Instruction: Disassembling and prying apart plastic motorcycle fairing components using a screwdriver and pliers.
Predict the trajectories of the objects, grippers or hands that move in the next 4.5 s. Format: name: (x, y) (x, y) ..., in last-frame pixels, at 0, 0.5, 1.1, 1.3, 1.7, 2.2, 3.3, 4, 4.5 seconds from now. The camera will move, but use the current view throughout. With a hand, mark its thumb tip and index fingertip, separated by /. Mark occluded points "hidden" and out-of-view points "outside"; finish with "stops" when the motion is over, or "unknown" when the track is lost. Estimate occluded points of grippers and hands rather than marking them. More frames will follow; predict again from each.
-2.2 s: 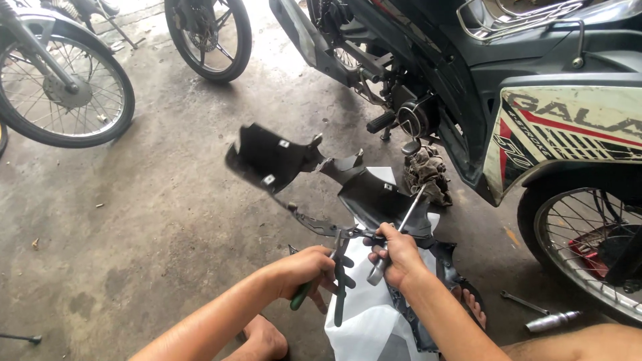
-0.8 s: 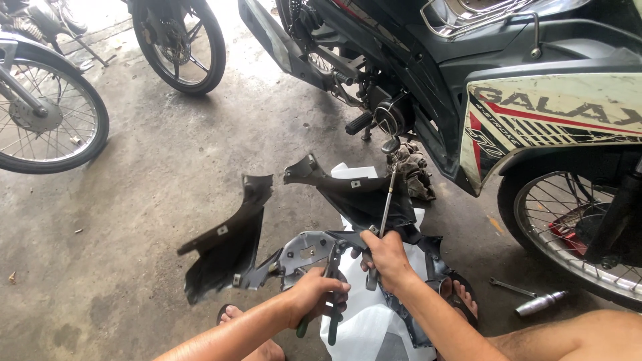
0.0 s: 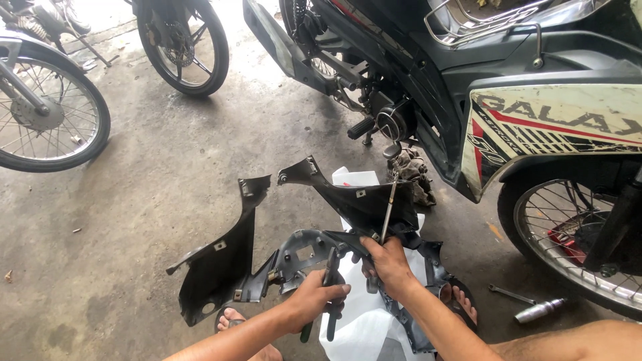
black winged plastic fairing assembly: (311, 244) (312, 250) (308, 244) (312, 242) (322, 230) (326, 220) (320, 235) (319, 232) (318, 229)
green-handled pliers: (321, 296) (318, 298) (315, 294) (317, 295) (316, 282) (313, 286) (317, 278) (322, 272) (328, 268)
long silver screwdriver: (383, 236) (372, 245) (384, 243) (386, 241) (395, 244) (400, 246) (393, 244) (396, 235) (398, 242)
left hand: (348, 287)/(343, 292) (338, 283)/(341, 289) (342, 280)/(337, 292) (336, 274)/(339, 283) (319, 254)/(336, 283) (326, 256)/(329, 288) (333, 280)/(338, 274) (334, 267)/(341, 276) (334, 274)/(339, 277)
right hand: (362, 237)/(357, 249) (353, 246)/(354, 263) (361, 244)/(354, 249) (364, 241)/(361, 251) (375, 241)/(364, 247) (380, 239)/(372, 243) (373, 240)/(368, 248) (371, 235)/(363, 235) (373, 238)/(366, 237)

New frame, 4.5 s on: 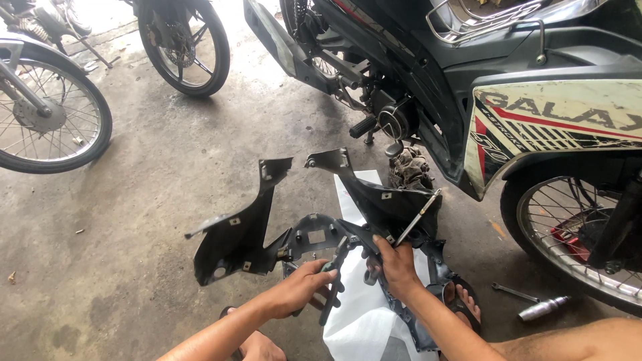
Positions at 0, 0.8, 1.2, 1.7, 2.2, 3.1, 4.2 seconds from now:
black winged plastic fairing assembly: (319, 227) (313, 229) (317, 228) (320, 225) (317, 223) (310, 224) (295, 273)
green-handled pliers: (329, 266) (327, 279) (326, 280) (326, 278) (331, 275) (329, 273) (327, 296)
long silver screwdriver: (399, 240) (397, 238) (399, 235) (398, 241) (399, 247) (387, 243) (331, 292)
left hand: (335, 272)/(340, 275) (339, 280)/(348, 277) (336, 271)/(348, 274) (339, 266)/(348, 279) (352, 286)/(351, 288) (349, 283)/(345, 288) (331, 290)/(335, 293)
right hand: (374, 236)/(367, 235) (368, 237)/(361, 234) (371, 234)/(364, 229) (370, 238)/(362, 232) (370, 241)/(364, 239) (359, 241)/(359, 252) (339, 306)/(337, 289)

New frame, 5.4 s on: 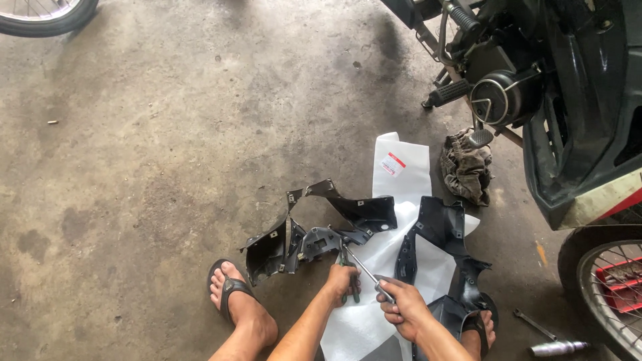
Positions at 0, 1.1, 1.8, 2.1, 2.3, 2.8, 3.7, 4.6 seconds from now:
long silver screwdriver: (374, 280) (376, 279) (375, 273) (378, 274) (379, 275) (384, 270) (386, 268) (388, 275)
right hand: (382, 282)/(375, 281) (381, 293)/(378, 275) (384, 294)/(377, 271) (390, 294)/(386, 269) (390, 282)/(387, 284) (400, 269)/(396, 270) (398, 282)/(398, 271) (400, 278)/(400, 280)

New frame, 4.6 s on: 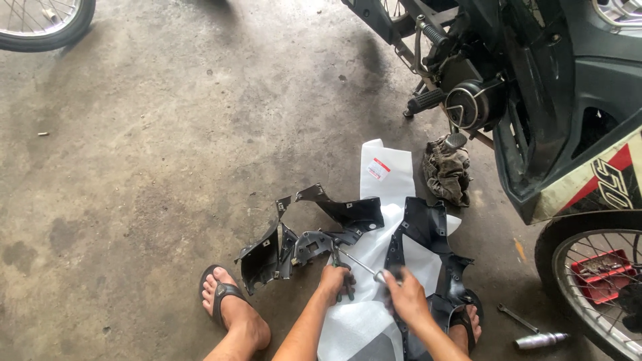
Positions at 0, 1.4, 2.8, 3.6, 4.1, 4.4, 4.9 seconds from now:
black winged plastic fairing assembly: (311, 241) (307, 236) (301, 232) (292, 214) (287, 216) (284, 192) (288, 233)
green-handled pliers: (340, 271) (346, 282) (346, 282) (338, 250) (352, 245) (360, 243) (418, 318)
long silver screwdriver: (373, 272) (354, 292) (357, 297) (356, 308) stops
left hand: (348, 272)/(351, 274) (336, 245)/(335, 244) (295, 248)/(285, 230) (319, 231)/(306, 226) (320, 194)/(313, 198) (314, 186)/(306, 192) (316, 237)/(312, 237)
right hand: (384, 274)/(385, 276) (367, 329)/(371, 303) (367, 337)/(375, 317) (328, 263)/(339, 248) (332, 256)/(334, 247) (351, 243)/(352, 245) (429, 318)/(398, 294)

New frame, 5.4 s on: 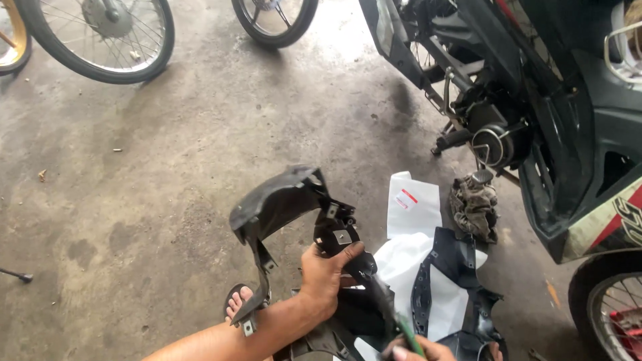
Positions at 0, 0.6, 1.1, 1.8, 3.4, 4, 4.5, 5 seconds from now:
black winged plastic fairing assembly: (331, 251) (351, 257) (382, 253) (334, 270) (409, 273) (425, 278) (424, 275) (413, 271)
green-handled pliers: (401, 329) (413, 292) (444, 290) (405, 317) hidden hidden (380, 313) (385, 317)
left hand: (359, 247)/(351, 242) (368, 268)/(355, 259) (265, 220)/(277, 237) (354, 272)/(371, 269) (355, 258)/(335, 259) (358, 259)/(345, 260) (352, 250)/(346, 247) (345, 248)/(341, 246)
right hand: (398, 348)/(394, 348) (398, 316)/(397, 315) (418, 312)/(409, 315) (385, 332)/(387, 339) unknown

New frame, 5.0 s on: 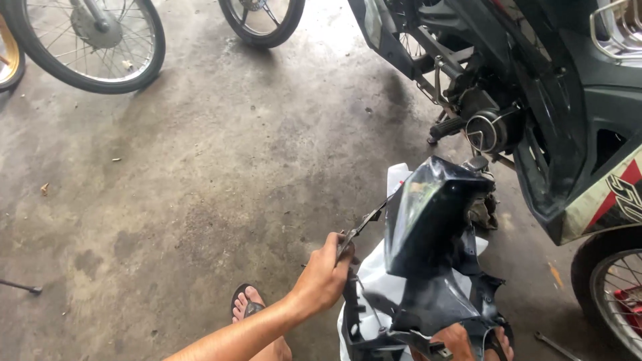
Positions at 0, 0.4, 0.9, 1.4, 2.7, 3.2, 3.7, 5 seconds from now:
black winged plastic fairing assembly: (421, 266) (412, 261) (353, 255) (317, 258) (246, 229) hidden hidden (260, 271)
green-handled pliers: (393, 314) (394, 317) (397, 323) (410, 313) hidden hidden hidden hidden
black and grey fairing panel: (476, 286) (476, 286) (476, 286) (476, 286) (476, 286) (428, 254) stops
large white foam wrapping sheet: (379, 291) (379, 291) (379, 291) (379, 291) (379, 291) (405, 243) (393, 265) (393, 265)
dirty crumpled rag: (483, 206) (483, 206) (483, 206) (483, 206) (479, 175) stops
left hand: (351, 247)/(347, 246) (346, 245)/(346, 243) (322, 242)/(330, 247) (334, 251)/(341, 247) (280, 255)/(289, 254) unknown
right hand: (397, 318)/(394, 306) (404, 324)/(402, 313) (401, 348)/(410, 344) (405, 330)/(407, 342) (457, 206)/(461, 205) (426, 230)/(431, 239) (439, 204)/(445, 205) (446, 186)/(471, 176)

